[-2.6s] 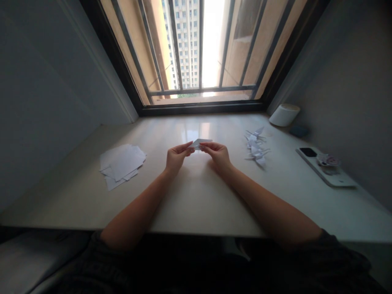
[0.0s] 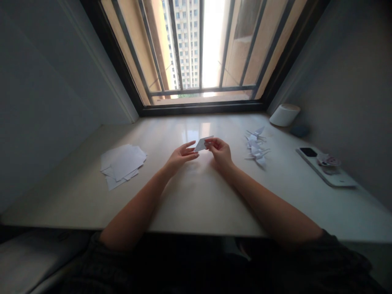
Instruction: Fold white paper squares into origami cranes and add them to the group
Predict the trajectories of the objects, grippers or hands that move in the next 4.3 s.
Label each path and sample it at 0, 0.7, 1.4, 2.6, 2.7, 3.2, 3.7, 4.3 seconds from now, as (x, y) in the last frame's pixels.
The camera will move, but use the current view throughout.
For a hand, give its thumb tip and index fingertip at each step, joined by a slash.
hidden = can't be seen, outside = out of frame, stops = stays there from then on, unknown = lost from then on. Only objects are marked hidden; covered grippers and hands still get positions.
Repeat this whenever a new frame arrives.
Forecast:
left hand: (199, 156)/(196, 141) (198, 151)/(198, 155) (197, 152)/(195, 144) (196, 148)/(195, 142) (197, 149)/(196, 143) (198, 148)/(197, 146) stops
right hand: (206, 143)/(206, 142) (200, 150)/(210, 146) (204, 145)/(208, 144) (198, 150)/(198, 145) (199, 149)/(198, 144) (201, 146)/(199, 146) stops

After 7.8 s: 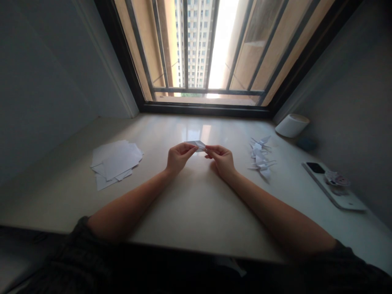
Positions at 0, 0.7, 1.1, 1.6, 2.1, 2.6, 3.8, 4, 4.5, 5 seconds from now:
left hand: (198, 149)/(196, 148) (198, 149)/(196, 149) (199, 149)/(197, 149) (200, 154)/(188, 146) (200, 151)/(192, 142) (200, 151)/(194, 144) (199, 153)/(194, 144) (199, 153)/(195, 145) (198, 150)/(193, 148) (198, 151)/(198, 145)
right hand: (206, 150)/(207, 147) (205, 150)/(207, 147) (205, 150)/(207, 148) (205, 150)/(206, 148) (205, 150)/(205, 145) (203, 153)/(205, 147) (202, 151)/(200, 153) (202, 152)/(201, 154) (203, 151)/(201, 151) (205, 151)/(204, 146)

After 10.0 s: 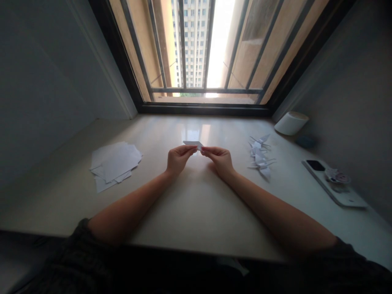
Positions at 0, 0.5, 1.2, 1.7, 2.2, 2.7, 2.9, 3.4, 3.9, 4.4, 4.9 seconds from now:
partly folded white paper: (197, 145) (197, 145) (197, 148) (195, 146) (195, 147) (198, 152) (199, 153) (198, 150) stops
left hand: (196, 150)/(197, 147) (197, 151)/(196, 147) (199, 154)/(188, 147) (195, 149)/(182, 145) (195, 148)/(182, 145) (199, 154)/(193, 147) (197, 153)/(194, 146) (196, 151)/(196, 143) (198, 152)/(198, 147) (199, 152)/(198, 150) (198, 152)/(194, 151)

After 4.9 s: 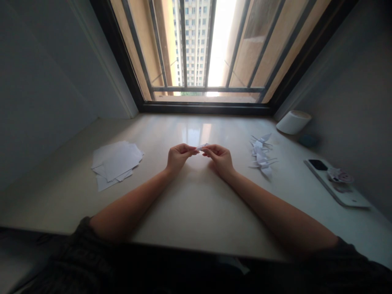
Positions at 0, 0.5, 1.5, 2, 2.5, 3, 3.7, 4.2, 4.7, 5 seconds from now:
left hand: (199, 151)/(195, 150) (199, 152)/(192, 147) (198, 150)/(197, 145) (198, 150)/(197, 144) (198, 149)/(198, 144) (199, 150)/(197, 141) (201, 152)/(199, 142) (201, 152)/(200, 142) (200, 150)/(199, 152) (199, 150)/(199, 152)
right hand: (203, 149)/(204, 149) (204, 150)/(204, 149) (204, 149)/(204, 148) (204, 149)/(205, 148) (205, 149)/(209, 148) (205, 149)/(207, 148) (206, 148)/(209, 147) stops

